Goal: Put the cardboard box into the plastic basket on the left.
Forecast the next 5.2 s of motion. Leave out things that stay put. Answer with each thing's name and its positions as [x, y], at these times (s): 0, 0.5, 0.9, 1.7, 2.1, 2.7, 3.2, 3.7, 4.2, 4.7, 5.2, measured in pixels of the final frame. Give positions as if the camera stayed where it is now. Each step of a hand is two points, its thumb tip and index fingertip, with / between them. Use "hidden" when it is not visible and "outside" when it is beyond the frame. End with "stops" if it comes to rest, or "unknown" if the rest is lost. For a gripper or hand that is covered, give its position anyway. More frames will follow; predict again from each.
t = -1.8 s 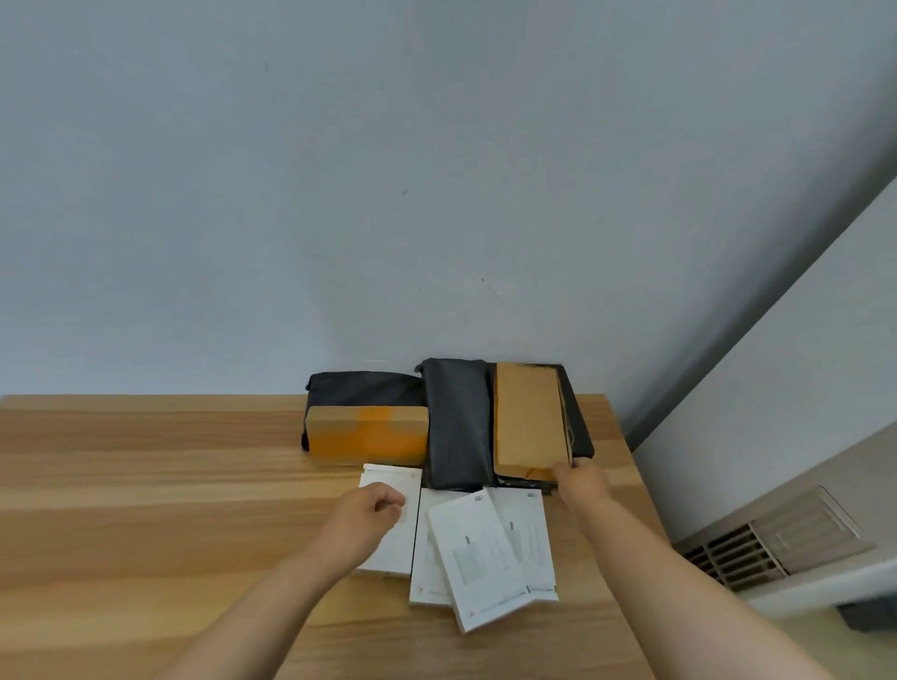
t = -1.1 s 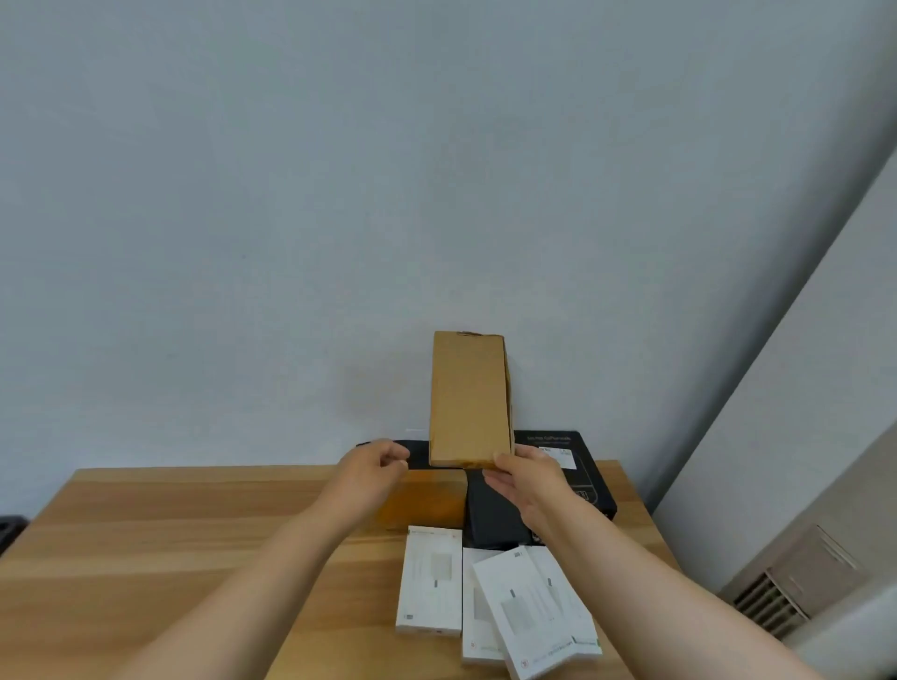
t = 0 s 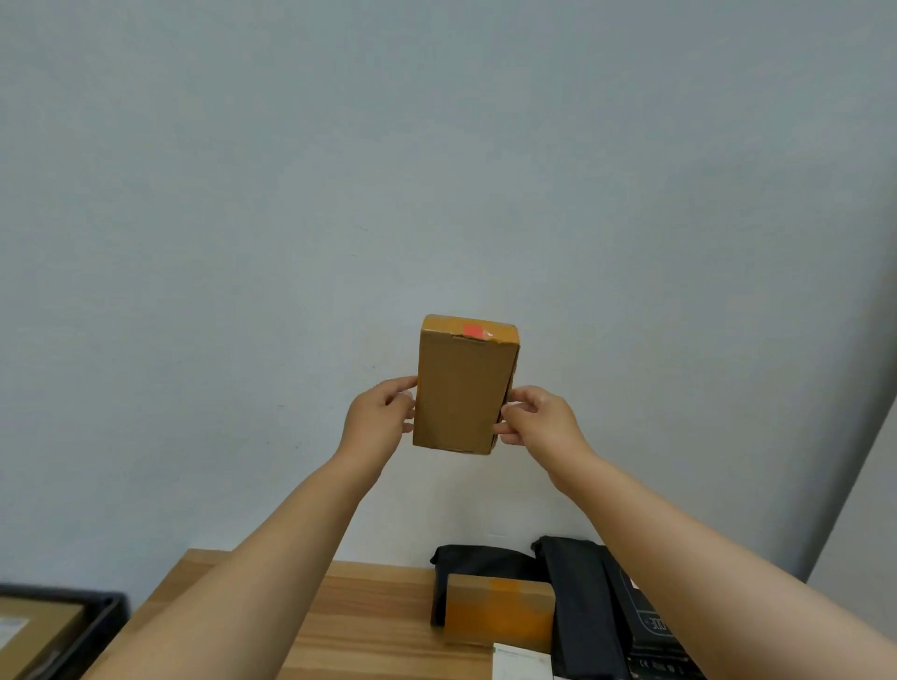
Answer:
brown cardboard box with large white label: [464, 386] [463, 397] [458, 390] [435, 431] [385, 397] [259, 477] outside outside outside outside outside
left hand: [399, 393]/[417, 374] [419, 398]/[424, 386] [422, 414]/[394, 365] [399, 413]/[408, 403] [328, 405]/[336, 395] [166, 509]/[165, 484] outside outside outside outside outside
right hand: [512, 408]/[498, 397] [502, 395]/[491, 392] [490, 420]/[504, 391] [455, 394]/[488, 332] [412, 420]/[425, 409] [276, 509]/[282, 490] outside outside outside outside outside

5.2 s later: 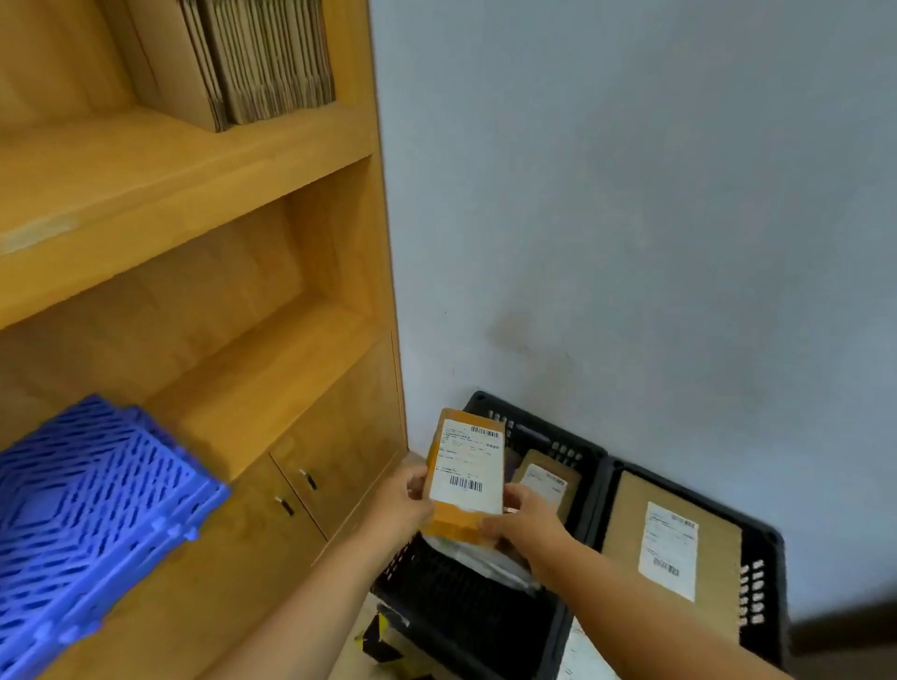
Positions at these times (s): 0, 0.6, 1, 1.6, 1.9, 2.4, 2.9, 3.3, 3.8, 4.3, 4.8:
left hand: [437, 505]/[444, 478] [446, 471]/[456, 463] [457, 469]/[466, 460] [457, 490]/[477, 468] [454, 484]/[477, 467] [461, 468]/[475, 472] [566, 481]/[589, 483] outside unknown
right hand: [475, 526]/[487, 489] [475, 499]/[482, 480] [481, 487]/[486, 471] [480, 493]/[479, 470] [486, 493]/[484, 472] [513, 486]/[515, 473] [622, 524]/[617, 509] outside unknown

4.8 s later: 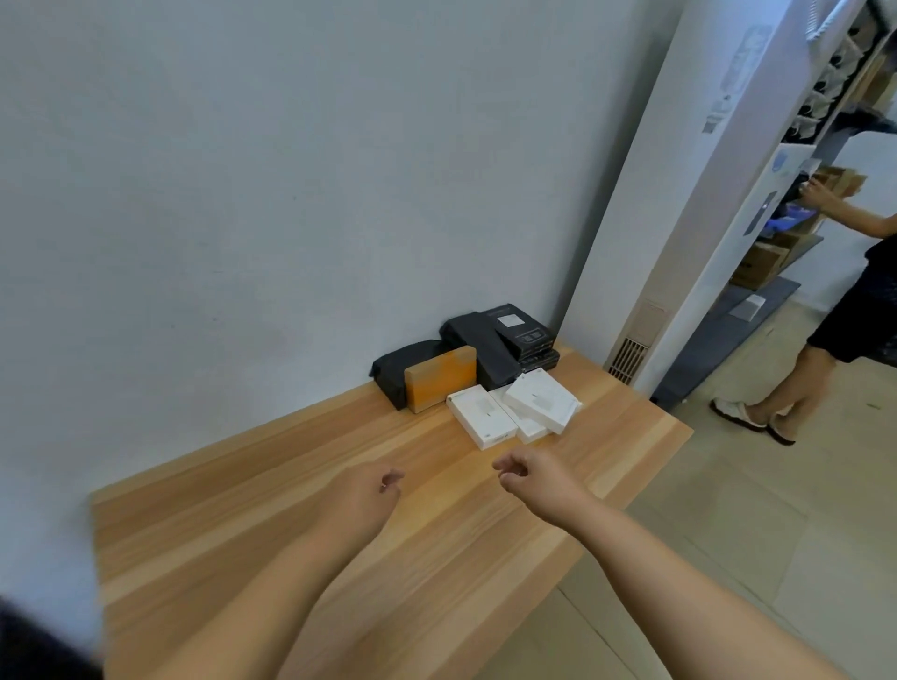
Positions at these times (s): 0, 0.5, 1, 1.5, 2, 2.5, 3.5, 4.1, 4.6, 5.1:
cardboard box with orange tape stripe: [440, 377] [440, 377] [435, 375] [428, 359] [386, 290] [371, 212] [375, 200] [388, 238] [283, 215] [210, 276]
left hand: [397, 478]/[406, 462] [418, 406]/[418, 399] [406, 422]/[402, 417] [403, 405]/[398, 399] [372, 291]/[364, 280] [337, 205]/[344, 209] [350, 193]/[289, 117] [365, 220]/[367, 217] [263, 232]/[258, 220] [193, 308]/[180, 295]
right hand: [502, 473]/[492, 464] [487, 385]/[474, 387] [452, 361]/[433, 339] [446, 333]/[441, 334] [425, 262]/[415, 260] [429, 217]/[408, 197] [422, 181]/[417, 155] [415, 186]/[405, 119] [356, 238]/[346, 213] [307, 294]/[286, 273]

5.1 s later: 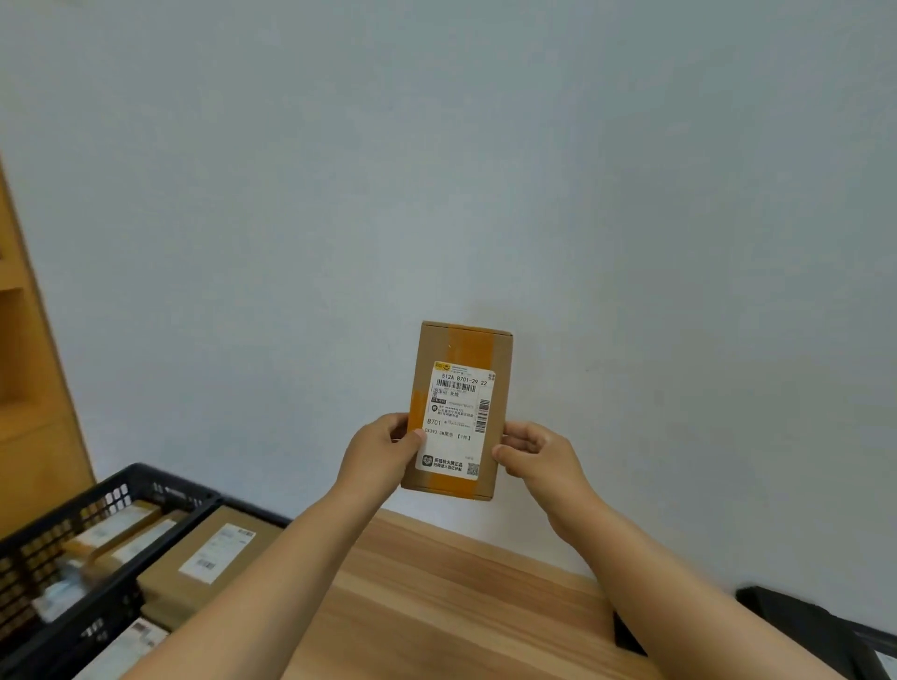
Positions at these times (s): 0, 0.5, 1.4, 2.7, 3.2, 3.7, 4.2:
cardboard box with orange tape stripe: [457, 409] [313, 492] outside outside [31, 472] [73, 477] [77, 486]
left hand: [418, 425]/[423, 414] [281, 522]/[287, 508] outside outside [20, 506]/[39, 504] [44, 526]/[73, 516] [30, 548]/[75, 528]
right hand: [497, 452]/[491, 430] [365, 519]/[360, 498] outside outside/[17, 490] [28, 511]/[58, 507] [62, 525]/[89, 514] [77, 529]/[96, 517]

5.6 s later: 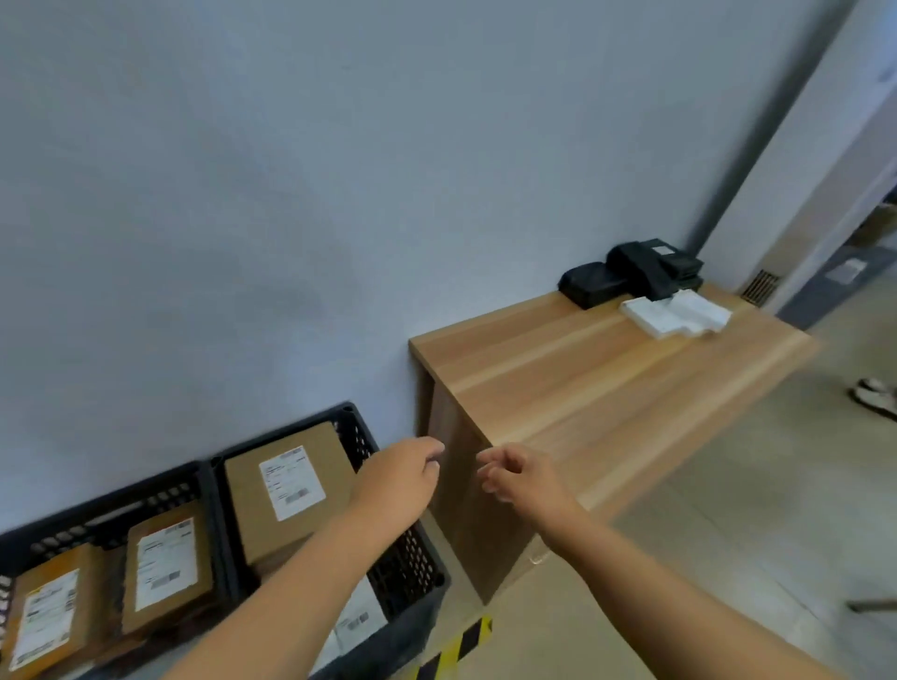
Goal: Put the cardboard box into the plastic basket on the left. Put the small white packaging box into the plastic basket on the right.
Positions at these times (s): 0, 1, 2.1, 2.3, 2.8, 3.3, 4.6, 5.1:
small white packaging box: [699, 310] [699, 310] [699, 310] [698, 308] [689, 307] [668, 244] [693, 112] [687, 115]
left hand: [431, 450]/[446, 433] [644, 332]/[649, 329] [696, 302]/[692, 302] [695, 305]/[693, 305] [680, 299]/[677, 300] [682, 227]/[666, 226] [728, 92]/[716, 96] [712, 124]/[696, 89]
right hand: [489, 474]/[476, 466] [735, 344]/[723, 339] [734, 309]/[724, 304] [728, 307]/[726, 295] [719, 312]/[722, 295] [714, 249]/[707, 213] [756, 111]/[748, 99] [756, 108]/[750, 101]

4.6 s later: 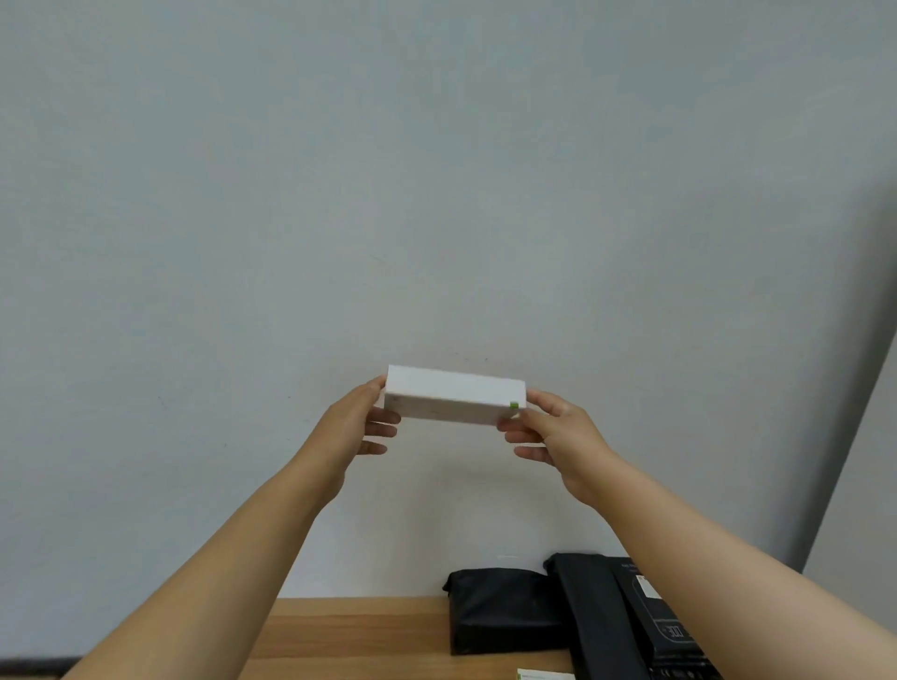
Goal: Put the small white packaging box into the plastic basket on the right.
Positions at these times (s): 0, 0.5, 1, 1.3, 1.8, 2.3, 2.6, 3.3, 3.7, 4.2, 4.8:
small white packaging box: [454, 394] [454, 397] [462, 411] [484, 424] [411, 498] outside outside outside outside outside outside
left hand: [384, 383]/[400, 384] [389, 423]/[378, 371] [406, 436]/[395, 374] [434, 461]/[446, 440] [377, 557]/[382, 532] outside outside outside outside outside outside
right hand: [519, 409]/[507, 389] [518, 405]/[516, 392] [507, 419]/[503, 409] [523, 411]/[524, 397] [439, 516]/[440, 495] outside outside outside outside outside outside

